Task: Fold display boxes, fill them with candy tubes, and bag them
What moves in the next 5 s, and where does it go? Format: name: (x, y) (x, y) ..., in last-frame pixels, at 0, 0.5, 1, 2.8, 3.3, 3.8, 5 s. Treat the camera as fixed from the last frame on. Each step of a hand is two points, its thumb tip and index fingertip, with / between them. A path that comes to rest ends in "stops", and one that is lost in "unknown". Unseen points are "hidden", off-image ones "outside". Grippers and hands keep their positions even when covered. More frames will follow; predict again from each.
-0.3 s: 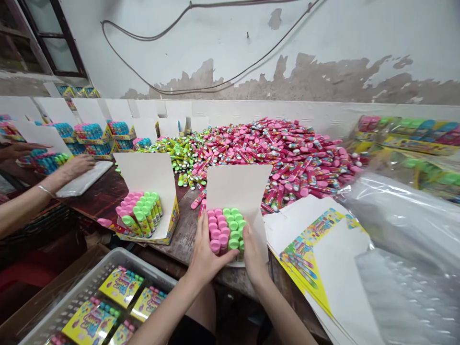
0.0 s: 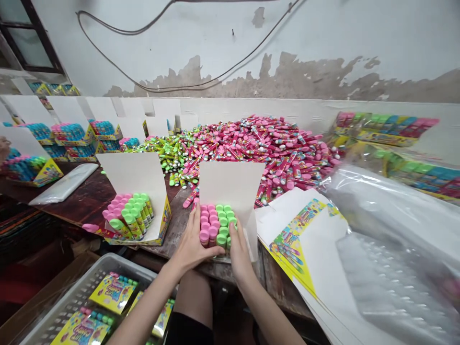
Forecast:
white and yellow candy display box: (228, 215) (229, 213) (226, 215) (340, 225) (343, 228) hidden hidden
left hand: (223, 247)/(199, 204) (206, 226)/(199, 203) (222, 242)/(195, 204) (295, 257)/(288, 199) (266, 208)/(258, 181) (260, 142)/(253, 135) (228, 149)/(222, 141)
right hand: (233, 221)/(232, 211) (231, 218)/(231, 210) (244, 225)/(250, 212) unknown

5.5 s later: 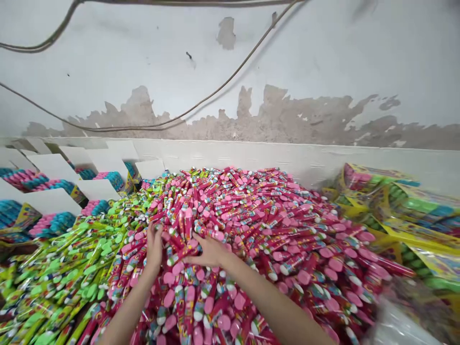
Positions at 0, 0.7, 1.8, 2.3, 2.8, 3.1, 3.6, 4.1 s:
bunch of mostly pink candy tubes: (176, 247) (191, 231) hidden hidden (206, 215) (182, 244) hidden hidden
left hand: (160, 227)/(153, 220) (179, 235)/(172, 223) (240, 214)/(233, 204) (231, 222)/(219, 212) (215, 220)/(207, 200) (183, 261)/(186, 234) (172, 274)/(177, 253) (177, 276)/(178, 253)
right hand: (185, 263)/(194, 235) (226, 198)/(234, 200) (238, 211)/(250, 203) unknown

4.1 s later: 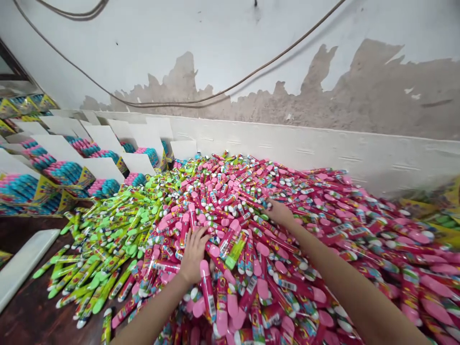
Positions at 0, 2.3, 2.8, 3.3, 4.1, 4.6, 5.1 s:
bunch of mixed-color candy tubes: hidden (261, 198) (251, 226) (230, 288) (230, 254) (231, 250) (232, 245)
left hand: (209, 258)/(211, 237) (206, 286)/(203, 266) (209, 285)/(206, 262) (196, 293)/(184, 272) unknown
right hand: (262, 210)/(265, 205) (262, 194)/(264, 196) unknown

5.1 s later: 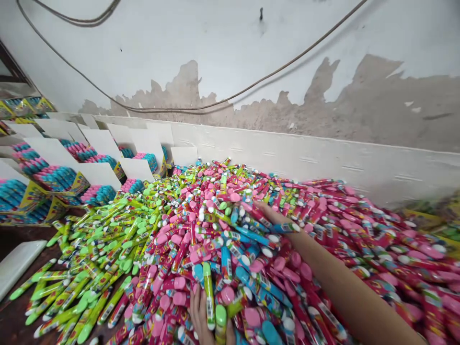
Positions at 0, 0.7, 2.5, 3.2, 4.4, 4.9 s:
bunch of mixed-color candy tubes: (237, 261) (209, 321) outside stops
left hand: (218, 310)/(201, 290) outside/(174, 326) unknown

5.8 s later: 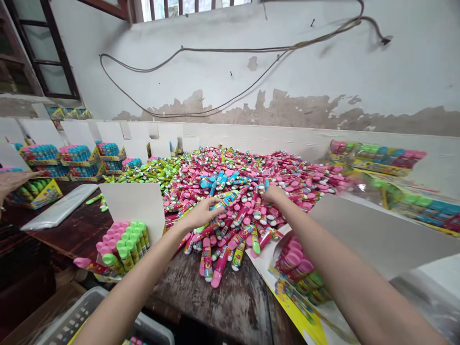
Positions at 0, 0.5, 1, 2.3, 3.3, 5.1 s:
blue candy tube: (226, 201) (312, 244) (362, 310) (344, 309) (344, 309) hidden
blue candy tube: (267, 187) (355, 246) (385, 322) (364, 323) (364, 323) hidden
left hand: (227, 208)/(226, 206) (320, 238)/(303, 245) (375, 311)/(367, 304) (342, 283)/(335, 260) (248, 211)/(237, 207) (260, 241)/(284, 249)
right hand: (259, 193)/(265, 194) (353, 235)/(347, 251) (394, 319)/(383, 314) (384, 321)/(382, 305) (239, 262)/(234, 256) (259, 265)/(252, 230)

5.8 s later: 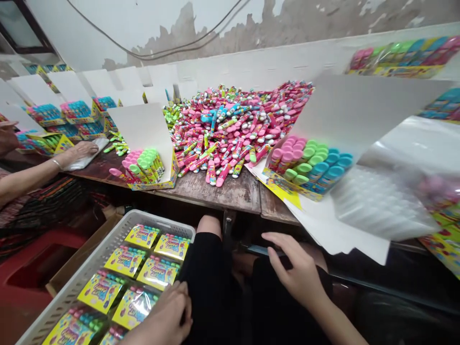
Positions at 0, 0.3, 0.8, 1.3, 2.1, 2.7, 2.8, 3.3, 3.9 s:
blue candy tube: hidden hidden hidden hidden hidden hidden hidden (211, 104) (277, 125)
blue candy tube: hidden hidden hidden hidden hidden hidden hidden (230, 109) (272, 84)
left hand: (187, 316)/(191, 316) (178, 276)/(177, 277) (133, 254)/(129, 250) (98, 265)/(105, 262) (168, 209)/(171, 203) (214, 118)/(214, 115) (214, 114)/(214, 114) (210, 99)/(209, 105) (285, 102)/(277, 116)
right hand: (269, 246)/(262, 236) (260, 257)/(250, 255) (223, 254)/(210, 236) (187, 250)/(171, 235) (214, 214)/(202, 200) (244, 108)/(244, 110) (235, 101)/(237, 105) (231, 102)/(237, 102) (266, 84)/(271, 73)

